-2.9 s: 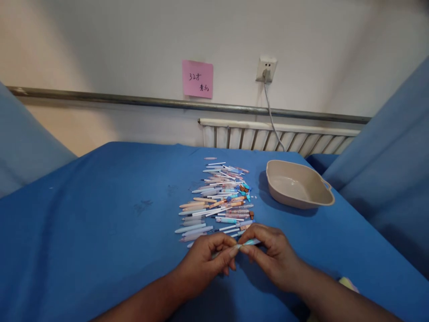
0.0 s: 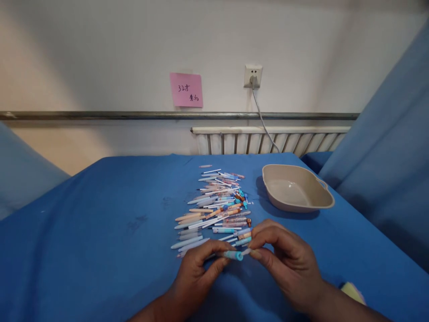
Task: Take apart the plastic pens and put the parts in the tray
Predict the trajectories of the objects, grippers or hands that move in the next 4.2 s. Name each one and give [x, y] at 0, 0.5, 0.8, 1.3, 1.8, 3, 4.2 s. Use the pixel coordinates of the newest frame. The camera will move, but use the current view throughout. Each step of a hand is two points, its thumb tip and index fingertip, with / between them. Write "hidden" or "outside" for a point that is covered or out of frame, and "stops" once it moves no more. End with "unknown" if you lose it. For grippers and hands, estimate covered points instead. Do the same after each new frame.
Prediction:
peach and teal pen: [227, 254] [227, 251] [229, 254] [232, 253] [233, 254] [223, 246] [211, 238]
small white pen plunger: [247, 251] hidden hidden hidden hidden [258, 221] [257, 215]
left hand: [229, 259]/[234, 255] [227, 258]/[228, 258] [232, 262]/[232, 266] [235, 262]/[233, 263] [236, 262]/[234, 263] [226, 239]/[224, 246] [218, 241]/[215, 236]
right hand: [253, 251]/[252, 251] [254, 247]/[249, 249] [254, 234]/[252, 240] [251, 230]/[254, 236] [248, 228]/[252, 231] [256, 213]/[258, 215] [235, 246]/[242, 266]

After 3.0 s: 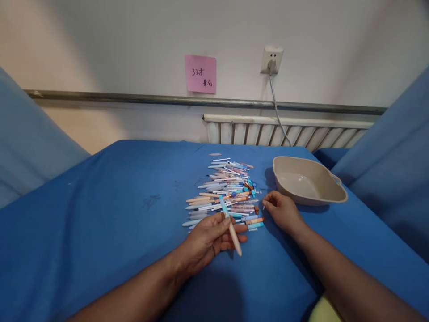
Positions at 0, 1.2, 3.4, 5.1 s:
peach and teal pen: [231, 225] [220, 217] [282, 177] [298, 183]
left hand: [234, 219]/[231, 225] [227, 219]/[224, 215] [235, 226]/[234, 231] [239, 231]/[237, 235]
right hand: [263, 200]/[265, 202] [243, 225]/[247, 244] [290, 181]/[289, 183] [282, 160]/[279, 162]

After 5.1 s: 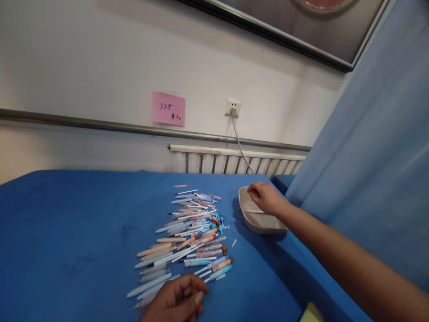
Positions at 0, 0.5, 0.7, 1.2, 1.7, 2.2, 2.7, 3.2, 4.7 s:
white ink refill: hidden hidden [193, 302] [193, 302] [201, 303] [202, 308] [204, 305] [204, 311] [214, 276]
teal pen upper barrel: [221, 272] [221, 272] [221, 272] [221, 272] [226, 288] [223, 290] [226, 292] hidden hidden
left hand: [209, 294]/[207, 298] [206, 298]/[204, 295] [182, 266]/[181, 265] [174, 300]/[175, 310] [181, 319]/outside [184, 320]/outside [190, 313]/[193, 315] [194, 316]/[195, 321] [189, 293]/[189, 295]
right hand: [250, 196]/[248, 198] [229, 243]/[227, 245] [223, 256]/[220, 258] [233, 282]/[226, 280] [231, 291]/[225, 287] [225, 292]/[223, 294] [217, 302]/[212, 304] [215, 314]/[210, 314] [223, 279]/[224, 281]

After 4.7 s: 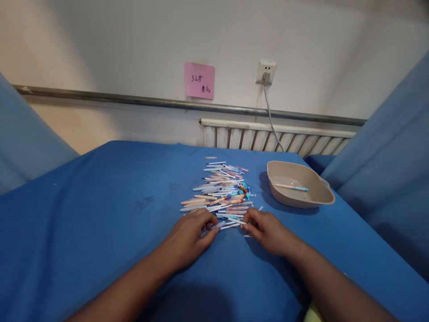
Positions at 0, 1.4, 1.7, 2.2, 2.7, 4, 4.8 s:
pale blue pen barrel: [206, 229] [199, 211] [210, 216] [216, 232] [214, 228] [214, 225] [217, 229]
white ink refill: [238, 221] [227, 226] [238, 214] [252, 210] [251, 210] [252, 213] [246, 219]
left hand: [218, 228]/[218, 230] [214, 212]/[205, 222] [223, 215]/[214, 228] [223, 239]/[220, 241] [228, 230]/[221, 239] [228, 229]/[220, 237] [234, 235]/[224, 243]
right hand: [245, 227]/[246, 228] [247, 227]/[245, 231] [239, 224]/[237, 221] [247, 206]/[249, 213] [247, 209]/[248, 215] [247, 213]/[247, 218] [241, 219]/[244, 225]

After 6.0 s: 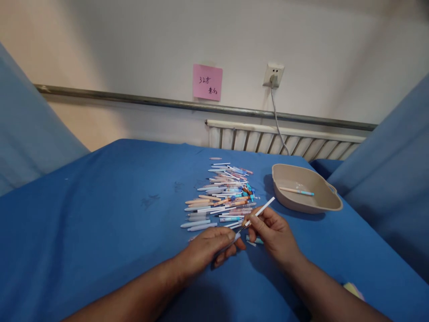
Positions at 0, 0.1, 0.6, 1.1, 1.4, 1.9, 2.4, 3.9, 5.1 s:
white ink refill: [259, 212] [259, 213] [252, 222] [243, 233] [242, 236] [238, 226] stops
teal pen upper barrel: [257, 240] [257, 240] [257, 240] [257, 240] [255, 239] [252, 238] [254, 222] [262, 209] [261, 213]
left hand: [238, 233]/[243, 250] [237, 232]/[243, 248] [239, 234]/[243, 251] [241, 236]/[245, 249] [242, 241]/[247, 245] [236, 233]/[239, 233] stops
right hand: [250, 216]/[248, 221] [249, 216]/[247, 222] [240, 231]/[238, 234] [251, 219]/[244, 226] [245, 223]/[245, 229] [257, 237]/[255, 236] [259, 231]/[250, 226] [264, 205]/[262, 213] [262, 205]/[253, 199]

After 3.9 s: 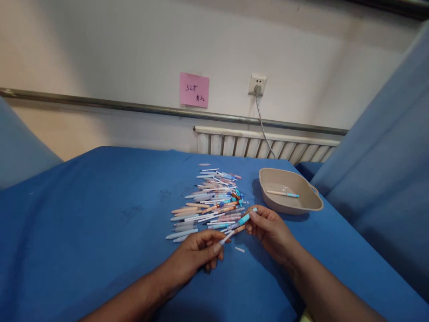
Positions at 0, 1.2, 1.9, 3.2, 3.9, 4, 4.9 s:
pale blue pen barrel: [217, 246] [217, 247] [217, 249] [214, 251] [215, 253] [214, 252] [217, 257]
teal pen upper barrel: [247, 216] [247, 221] [251, 221] [239, 241] [240, 246] [236, 246] [238, 252]
left hand: [225, 245]/[228, 242] [225, 245]/[229, 242] [227, 247]/[229, 244] [225, 254]/[226, 252] [225, 256]/[225, 250] [225, 255]/[225, 247] [226, 259]/[227, 245]
right hand: [250, 212]/[248, 221] [248, 212]/[240, 206] [244, 221]/[249, 223] [231, 245]/[236, 253] [230, 251]/[231, 256] [229, 254]/[229, 251] [227, 252]/[234, 260]

